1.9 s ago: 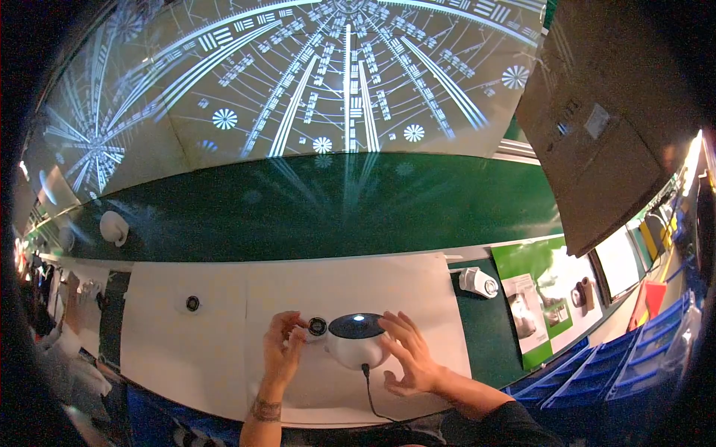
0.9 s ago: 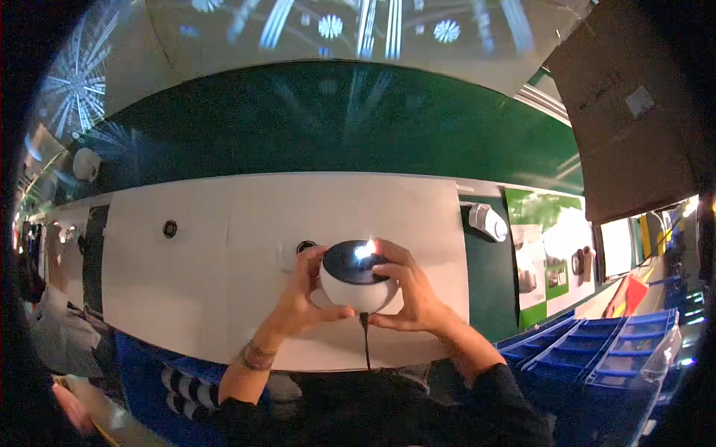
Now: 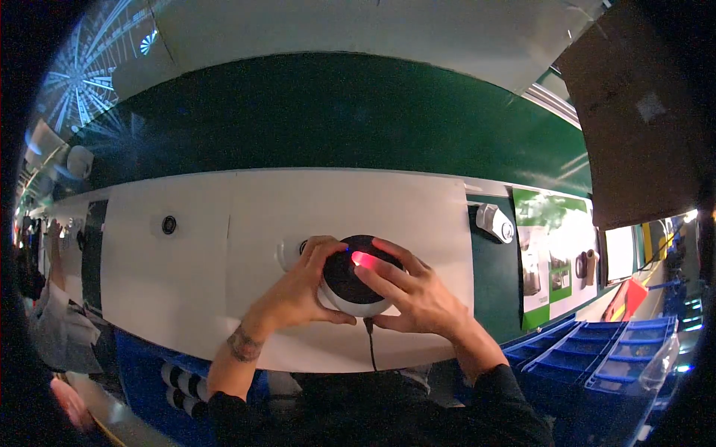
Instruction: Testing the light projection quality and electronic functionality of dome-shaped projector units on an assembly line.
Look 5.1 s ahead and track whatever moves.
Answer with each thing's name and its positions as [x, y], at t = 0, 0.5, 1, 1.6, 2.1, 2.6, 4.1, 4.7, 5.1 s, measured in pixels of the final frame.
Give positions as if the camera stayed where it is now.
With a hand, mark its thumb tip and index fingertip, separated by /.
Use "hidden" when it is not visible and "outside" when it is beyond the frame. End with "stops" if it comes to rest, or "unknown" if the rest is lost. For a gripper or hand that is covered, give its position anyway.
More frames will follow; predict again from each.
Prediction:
white dome projector with black top: [360, 275] [362, 275] [363, 276] [361, 277] [362, 277] [363, 283] [347, 290] [369, 278] [367, 280]
white slide tray with round disc: hidden hidden hidden hidden hidden hidden hidden [337, 272] [291, 291]
left hand: [351, 322]/[346, 244] [353, 324]/[347, 243] [344, 327]/[356, 238] [336, 329]/[368, 245] [336, 329]/[369, 244] [348, 328]/[349, 230] [322, 296]/[322, 289] [320, 281]/[323, 280] [265, 308]/[262, 297]
right hand: [379, 316]/[357, 269] [381, 318]/[357, 281] [381, 320]/[354, 283] [375, 322]/[351, 283] [373, 322]/[352, 282] [375, 327]/[364, 266] [365, 317]/[360, 310] [377, 299]/[377, 297] [376, 302]/[377, 297]

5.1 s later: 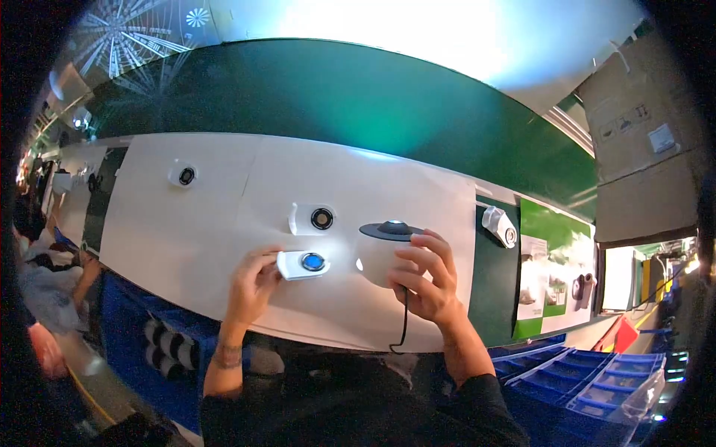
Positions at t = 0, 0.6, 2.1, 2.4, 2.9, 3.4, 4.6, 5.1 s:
white dome projector with black top: [388, 254] [388, 255] [379, 247] [373, 241] [375, 247] stops
white slide tray with round disc: [303, 264] [289, 273] [289, 273] [289, 273] [289, 273] hidden hidden hidden
left hand: [278, 272]/[277, 261] [301, 240]/[307, 212] [364, 274]/[361, 219] [358, 272]/[354, 211] [359, 276]/[358, 217] [363, 276]/[358, 217] [367, 278]/[360, 218] [368, 278]/[361, 218]
right hand: [391, 279]/[394, 271] [391, 277]/[393, 275] [386, 288]/[391, 266] [393, 222]/[381, 201] [376, 230]/[370, 201] [383, 226]/[373, 198] stops

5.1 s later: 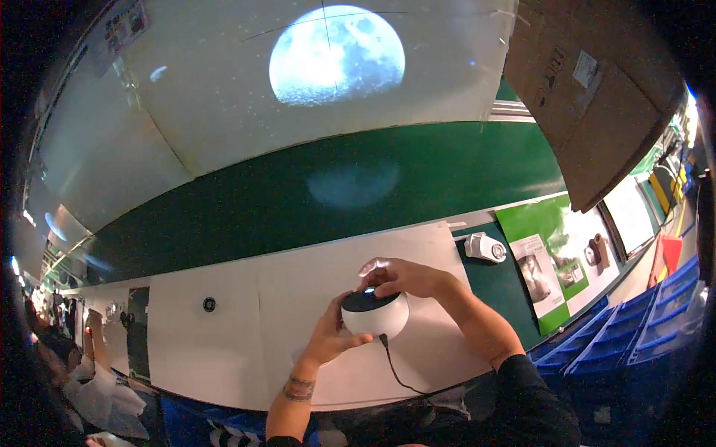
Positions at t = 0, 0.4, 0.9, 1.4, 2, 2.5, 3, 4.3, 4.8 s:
left hand: [372, 339]/[354, 293] [372, 338]/[355, 294] [372, 337]/[355, 293] [372, 338]/[355, 293] [372, 338]/[354, 293] [364, 324]/[356, 299] [364, 325]/[354, 298] [350, 315]/[344, 288] [363, 316]/[357, 293]
right hand: [376, 294]/[359, 278] [376, 296]/[360, 278] [376, 296]/[358, 276] [378, 295]/[358, 276] [376, 291]/[357, 268] [392, 305]/[379, 288] [397, 310]/[383, 289] [405, 312]/[387, 288] [408, 310]/[393, 288]

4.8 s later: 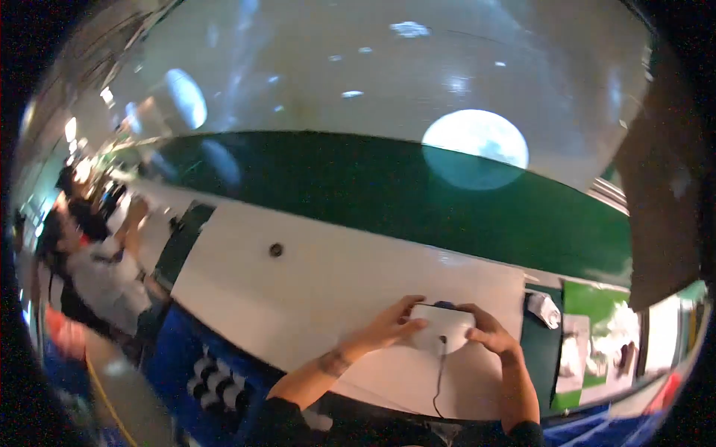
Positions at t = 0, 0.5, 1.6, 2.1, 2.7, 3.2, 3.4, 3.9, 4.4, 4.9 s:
white dome projector with black top: [441, 327] [438, 329] [433, 320] [390, 231] [358, 187] [349, 171] stops
white slide tray with round disc: hidden hidden hidden [353, 338] [353, 338] [354, 338] [352, 329] [348, 316] stops
left hand: [423, 323]/[423, 301] [419, 322]/[416, 302] [427, 349]/[419, 292] [389, 247]/[370, 220] [336, 195]/[320, 183] [349, 359]/[345, 325] [350, 344]/[342, 319] [317, 346]/[296, 329] [244, 400]/[237, 392] [254, 396]/[242, 386]
right hand: [465, 335]/[456, 310] [457, 343]/[451, 313] [427, 360]/[427, 353] [415, 376]/[411, 369] [414, 372]/[409, 363] [419, 368]/[414, 359] [424, 361]/[417, 354] [431, 346]/[430, 342] [443, 341]/[444, 337] [442, 345]/[442, 343]

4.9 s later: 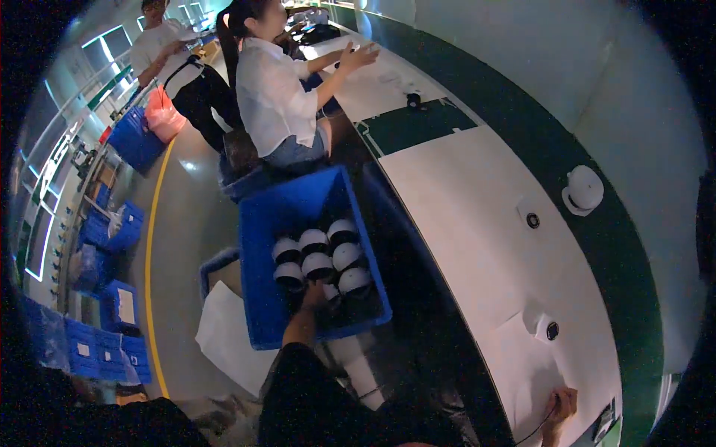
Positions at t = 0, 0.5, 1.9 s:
white dome projector with black top: [327, 295] [310, 322] [586, 360]
left hand: [324, 295]/[321, 278] [304, 289]/[291, 269] [581, 377]/[591, 325]
right hand: [556, 395]/[557, 393] [554, 387]/[557, 385] [586, 379]/[586, 363]

